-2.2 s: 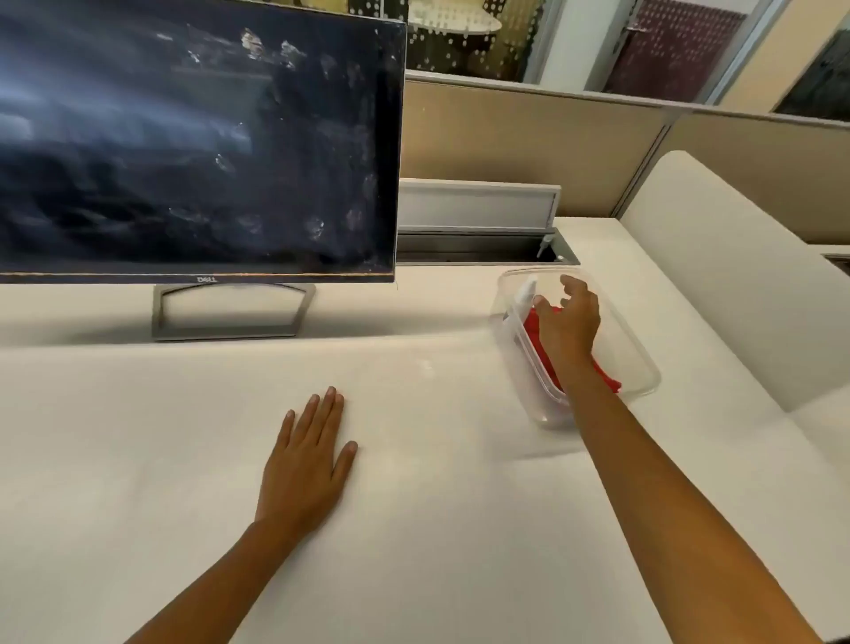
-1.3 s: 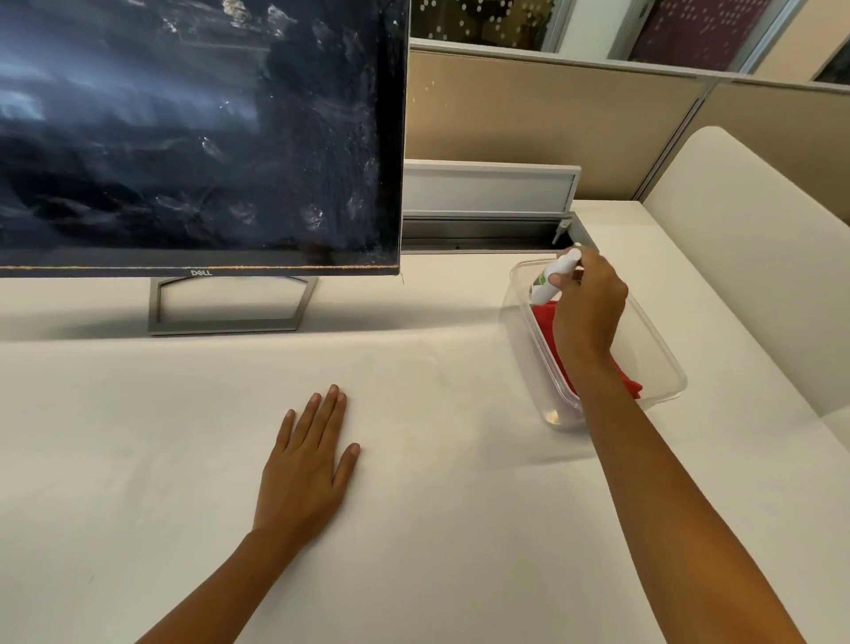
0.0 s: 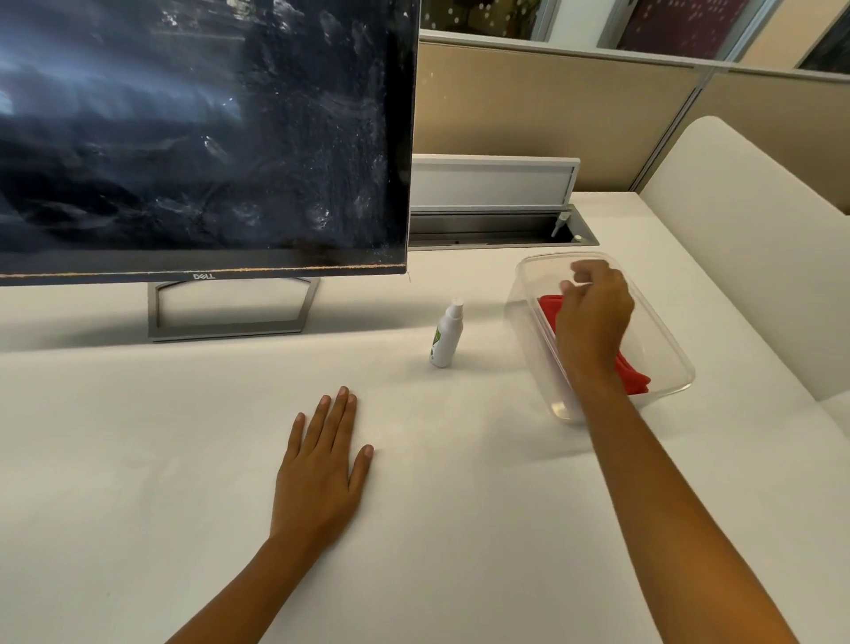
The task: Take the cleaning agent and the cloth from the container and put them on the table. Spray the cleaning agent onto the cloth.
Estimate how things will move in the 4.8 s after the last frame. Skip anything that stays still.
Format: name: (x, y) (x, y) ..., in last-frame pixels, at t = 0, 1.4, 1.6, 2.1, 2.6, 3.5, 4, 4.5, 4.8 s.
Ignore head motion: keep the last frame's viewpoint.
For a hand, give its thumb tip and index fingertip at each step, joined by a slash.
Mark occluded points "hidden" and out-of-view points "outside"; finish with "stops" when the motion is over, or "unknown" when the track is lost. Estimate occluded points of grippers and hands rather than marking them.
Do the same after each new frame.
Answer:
red cleaning cloth: (591, 348) (499, 319) (410, 384) (400, 396) (366, 413) (344, 503) (351, 476) stops
left hand: (363, 446)/(346, 394) (352, 400)/(356, 374) (360, 382)/(365, 374) (379, 435)/(380, 436) (350, 390)/(351, 372) (277, 421)/(265, 404) (320, 431)/(306, 388) (332, 451)/(311, 402) (330, 440)/(308, 395)
right hand: (570, 281)/(579, 265) (514, 311)/(519, 286) (432, 357)/(435, 336) (413, 375)/(419, 359) (412, 366)/(428, 332) (377, 409)/(383, 399) (363, 418)/(376, 377) (436, 368)/(452, 349) (434, 326)/(454, 314)

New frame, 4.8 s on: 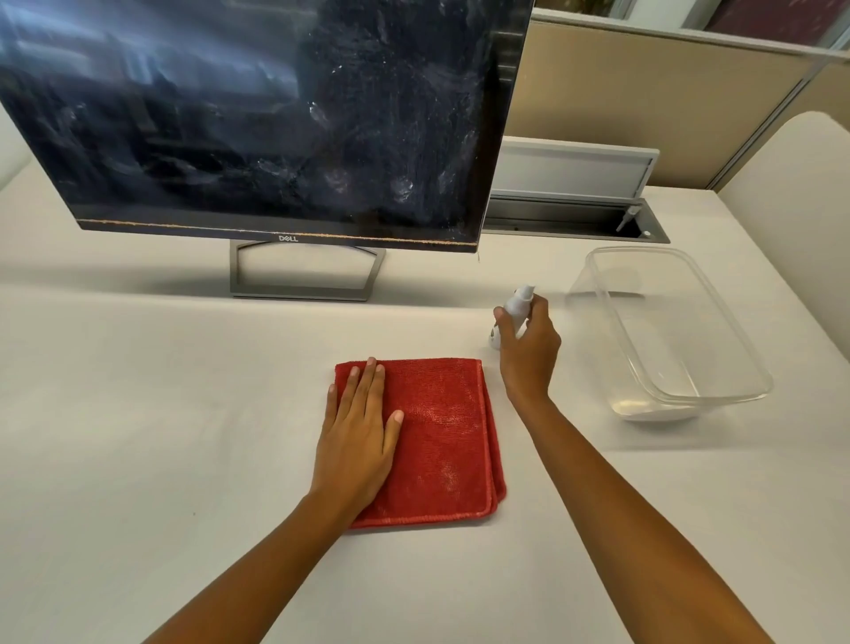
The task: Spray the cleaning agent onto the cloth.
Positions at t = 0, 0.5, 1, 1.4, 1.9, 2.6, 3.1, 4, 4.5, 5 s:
small white spray bottle: (513, 315) (477, 377) (438, 433) (440, 426) (434, 418) (432, 439) (439, 396) (469, 381) (486, 422) (484, 484)
left hand: (395, 405)/(376, 361) (378, 382)/(370, 351) (324, 425)/(311, 383) (326, 425)/(313, 383) (323, 427)/(312, 383) stops
right hand: (501, 308)/(521, 298) (449, 377)/(468, 330) (428, 443)/(416, 396) (439, 429)/(424, 380) (430, 434)/(413, 377) (457, 448)/(415, 392) (459, 410)/(422, 354) (485, 382)/(462, 348) (502, 426)/(475, 380) (500, 482)/(465, 433)

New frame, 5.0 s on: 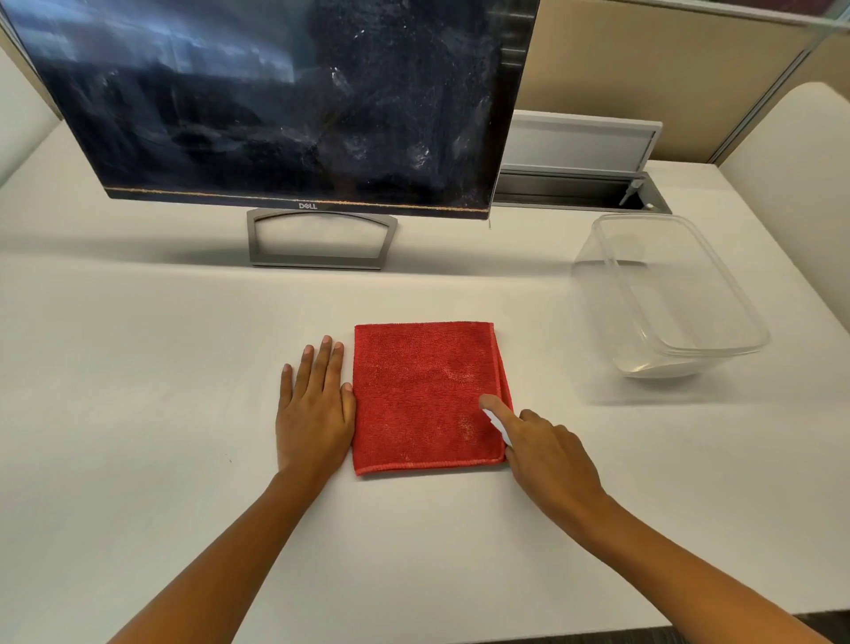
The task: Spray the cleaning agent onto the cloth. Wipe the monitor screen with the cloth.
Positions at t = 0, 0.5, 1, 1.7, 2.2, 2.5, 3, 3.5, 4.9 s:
small white spray bottle: (501, 429) (541, 346) (543, 276) stops
red cleaning cloth: (429, 396) (429, 396) (429, 396) (429, 396) (425, 396) (429, 391) (457, 271) outside (353, 95)
left hand: (343, 384)/(335, 344) (343, 385)/(335, 343) (345, 384)/(336, 341) (346, 383)/(336, 340) (348, 383)/(336, 340) (345, 382)/(333, 338) (293, 317)/(275, 269) outside outside
right hand: (514, 431)/(480, 387) (520, 333)/(534, 314) (535, 259)/(547, 254) (490, 347)/(513, 315) (465, 367)/(476, 358) (465, 345)/(467, 337) (480, 227)/(511, 224) outside (302, 130)/(297, 51)

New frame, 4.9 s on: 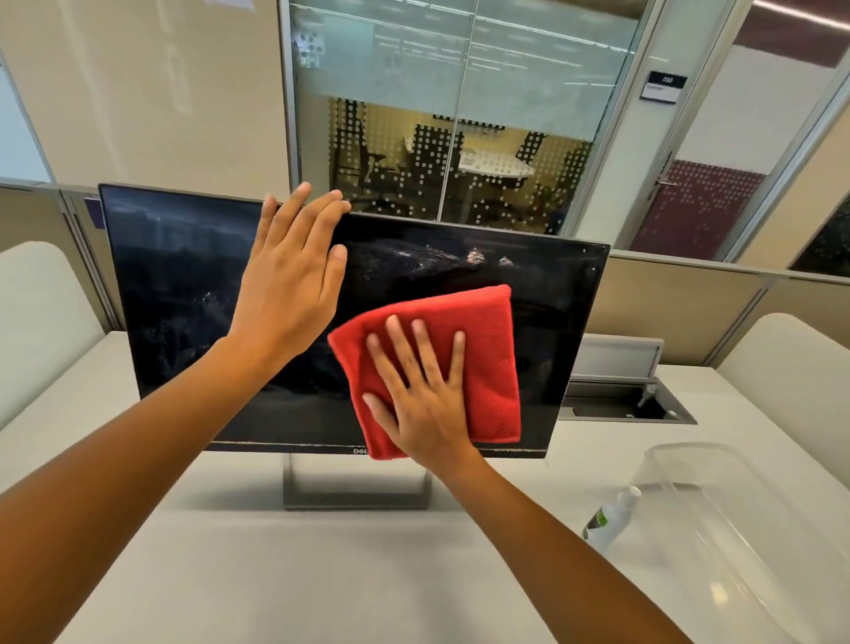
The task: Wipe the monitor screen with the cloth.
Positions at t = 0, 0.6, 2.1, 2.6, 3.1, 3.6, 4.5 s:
red cleaning cloth: (433, 370) (454, 334) (415, 372) (541, 290) (484, 453) (512, 475) (522, 500)
left hand: (334, 241)/(340, 201) (335, 239)/(340, 200) (320, 222)/(342, 200) (330, 229)/(343, 204) (338, 237)/(343, 205) stops
right hand: (370, 387)/(382, 332) (389, 339)/(414, 279) (366, 388)/(364, 336) (509, 265)/(560, 220) (454, 444)/(467, 404) (492, 476)/(484, 442) (502, 481)/(520, 447)

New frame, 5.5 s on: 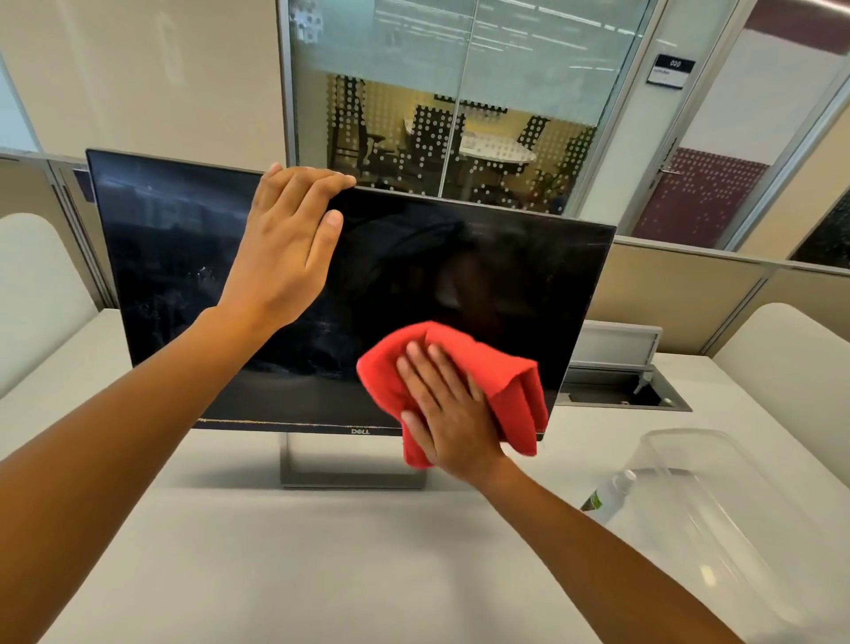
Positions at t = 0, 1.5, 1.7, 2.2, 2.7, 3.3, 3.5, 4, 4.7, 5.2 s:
red cleaning cloth: (454, 390) (340, 320) (323, 400) (303, 297) (314, 353) (324, 436) (329, 353) (303, 395) (242, 354) (258, 329)
left hand: (327, 208)/(342, 179) (167, 202)/(154, 139) (163, 205)/(152, 142) (151, 187)/(156, 146) (149, 192)/(153, 146) (148, 192)/(155, 150) (149, 192)/(154, 149) (151, 196)/(155, 151) (114, 180)/(154, 151) (60, 251)/(90, 205)
right hand: (406, 404)/(406, 355) (291, 322)/(273, 264) (286, 406)/(246, 368) (259, 268)/(250, 208) (295, 316)/(266, 272) (297, 425)/(259, 396) (316, 316)/(303, 267) (277, 389)/(255, 342) (193, 375)/(168, 315) (244, 295)/(217, 256)

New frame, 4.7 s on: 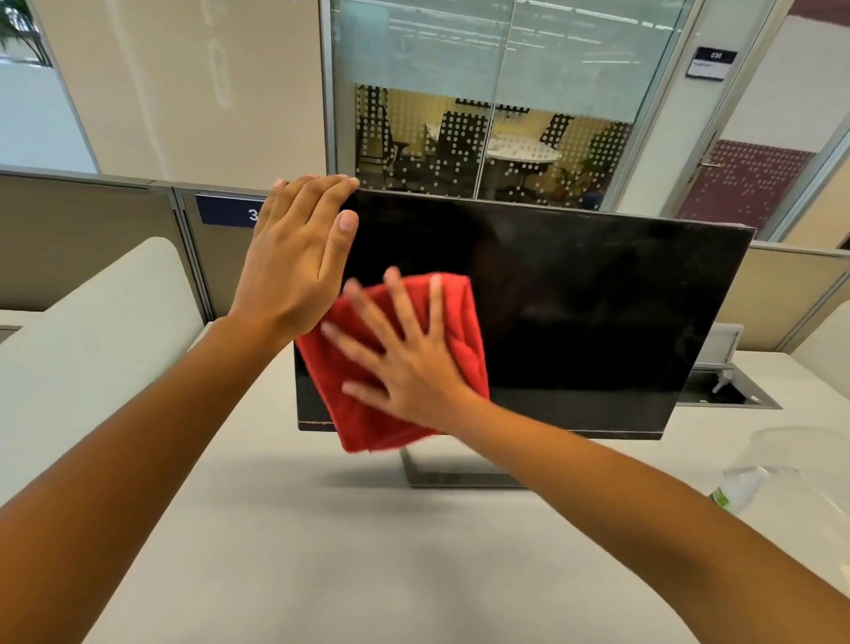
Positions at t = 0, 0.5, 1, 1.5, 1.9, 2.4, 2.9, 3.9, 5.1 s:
red cleaning cloth: (396, 361) (420, 338) (382, 328) (395, 302) (395, 391) (398, 254) (436, 263) (428, 364) (403, 450)
left hand: (341, 209)/(349, 180) (279, 274)/(285, 230) (236, 260)/(278, 232) (200, 266)/(275, 251) (203, 268)/(277, 250) (208, 268)/(280, 250) (220, 272)/(279, 249) (228, 277)/(281, 249) (238, 282)/(278, 250)
right hand: (351, 382)/(335, 328) (404, 307)/(384, 272) (337, 353)/(316, 303) (351, 281)/(341, 221) (355, 399)/(319, 363) (361, 205)/(355, 154) (406, 205)/(421, 167) (399, 344)/(368, 311) (379, 447)/(344, 433)

